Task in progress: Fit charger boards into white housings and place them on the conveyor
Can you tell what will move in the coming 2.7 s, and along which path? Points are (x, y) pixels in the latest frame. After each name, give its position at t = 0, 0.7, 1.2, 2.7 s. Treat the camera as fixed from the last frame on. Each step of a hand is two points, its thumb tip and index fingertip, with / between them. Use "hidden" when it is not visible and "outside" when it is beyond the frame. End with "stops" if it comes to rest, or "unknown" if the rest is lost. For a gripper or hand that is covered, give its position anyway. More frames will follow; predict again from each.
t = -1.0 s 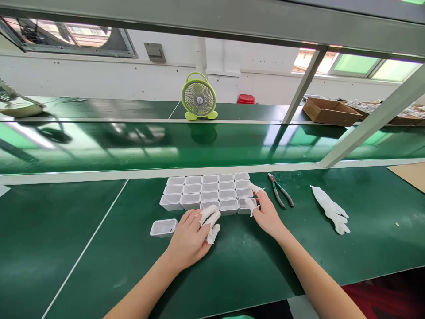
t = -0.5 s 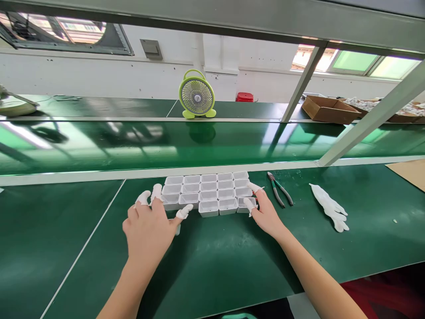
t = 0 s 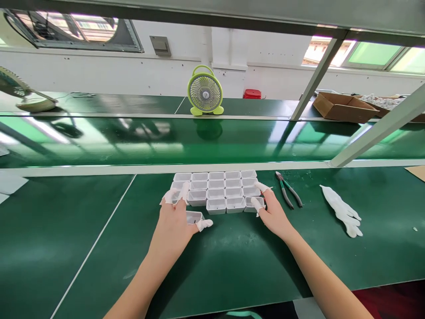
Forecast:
white charger housing: (193, 219) (196, 209) (198, 207) hidden
left hand: (206, 215)/(189, 197) (196, 211)/(199, 186) (196, 210)/(201, 191) (196, 215)/(205, 210)
right hand: (254, 199)/(254, 183) (254, 201)/(253, 186) (254, 202)/(253, 186) (254, 203)/(249, 195)

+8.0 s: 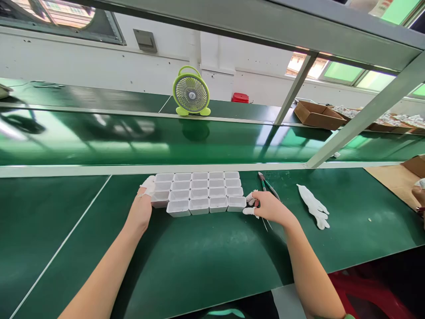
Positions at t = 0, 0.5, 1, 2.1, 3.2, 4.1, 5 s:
white charger housing: (178, 208) (180, 207) (181, 207) (179, 207) (178, 209) (191, 230) (225, 250)
charger circuit board with wired plug cap: hidden hidden hidden (296, 152) (296, 152) (296, 152) (251, 163)
right hand: (245, 211)/(246, 204) (245, 208)/(254, 209) (247, 207)/(257, 209) (246, 208)/(256, 211) (249, 204)/(260, 209) (255, 197)/(254, 197) (257, 156)/(257, 159)

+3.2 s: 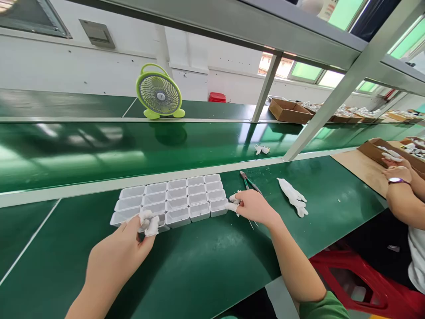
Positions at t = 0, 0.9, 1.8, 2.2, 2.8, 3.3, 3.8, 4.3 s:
white charger housing: (154, 225) (171, 245) (212, 258) (211, 252) (205, 244) (193, 239) (194, 255) (194, 258)
charger circuit board with wired plug cap: (262, 150) (262, 150) (228, 164) (211, 173) (207, 200) (181, 219) (193, 226) (201, 232)
left hand: (148, 227)/(136, 238) (171, 236)/(168, 237) (213, 274)/(213, 244) (210, 272)/(208, 241) (197, 262)/(199, 226) (176, 229)/(197, 223) (178, 228)/(199, 237) (181, 243)/(199, 234)
right hand: (232, 205)/(243, 209) (238, 197)/(237, 197) (236, 155)/(236, 158) (223, 173)/(225, 168) (232, 199)/(229, 177) (224, 244)/(212, 209) unknown

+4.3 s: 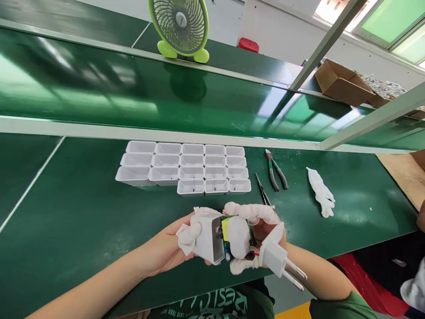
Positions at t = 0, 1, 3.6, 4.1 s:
white charger housing: (208, 237) (207, 241) stops
charger circuit board with wired plug cap: (236, 237) (232, 240) (231, 246) (228, 242)
left hand: (198, 225)/(218, 217) (194, 230)/(217, 216) (193, 237)/(218, 217) (199, 236)/(221, 227)
right hand: (232, 293)/(233, 212) (238, 271)/(235, 220) (225, 271)/(225, 224) (236, 277)/(231, 222)

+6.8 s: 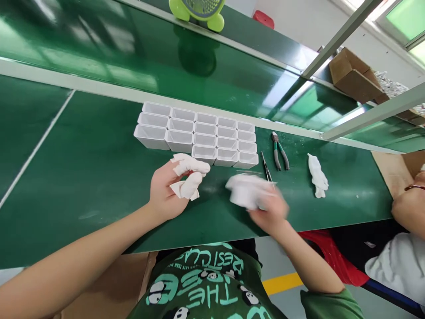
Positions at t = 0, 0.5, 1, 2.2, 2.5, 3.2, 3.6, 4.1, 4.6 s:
white charger housing: (247, 192) (241, 190) (227, 201) (283, 87) stops
charger circuit board with wired plug cap: hidden (226, 190) (230, 169) (279, 72) stops
left hand: (199, 172)/(208, 173) (205, 176)/(215, 176) (213, 215)/(226, 177) (200, 184)/(218, 167) (210, 184)/(225, 170) (207, 175)/(219, 160) (209, 178)/(219, 160) stops
right hand: (240, 208)/(235, 201) (240, 200)/(235, 185) (242, 194)/(229, 190) (288, 114)/(292, 102) (270, 159)/(271, 138) (246, 179)/(236, 174) (246, 180)/(234, 173) (246, 175)/(241, 177) (244, 176)/(237, 174)

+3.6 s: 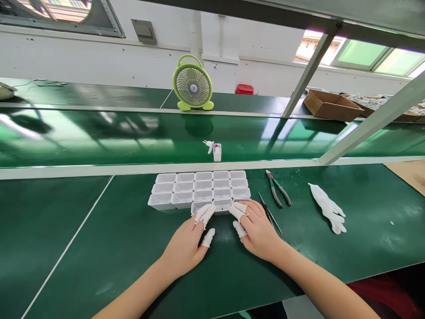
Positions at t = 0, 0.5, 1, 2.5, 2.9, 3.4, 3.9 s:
left hand: (208, 230)/(215, 211) (210, 230)/(216, 209) (209, 230)/(215, 209) (196, 214)/(189, 196) stops
right hand: (243, 226)/(230, 220) (243, 220)/(238, 224) (241, 222)/(234, 220) (252, 217)/(247, 222) (251, 217)/(246, 221) (248, 215)/(247, 222) (250, 217)/(247, 224)

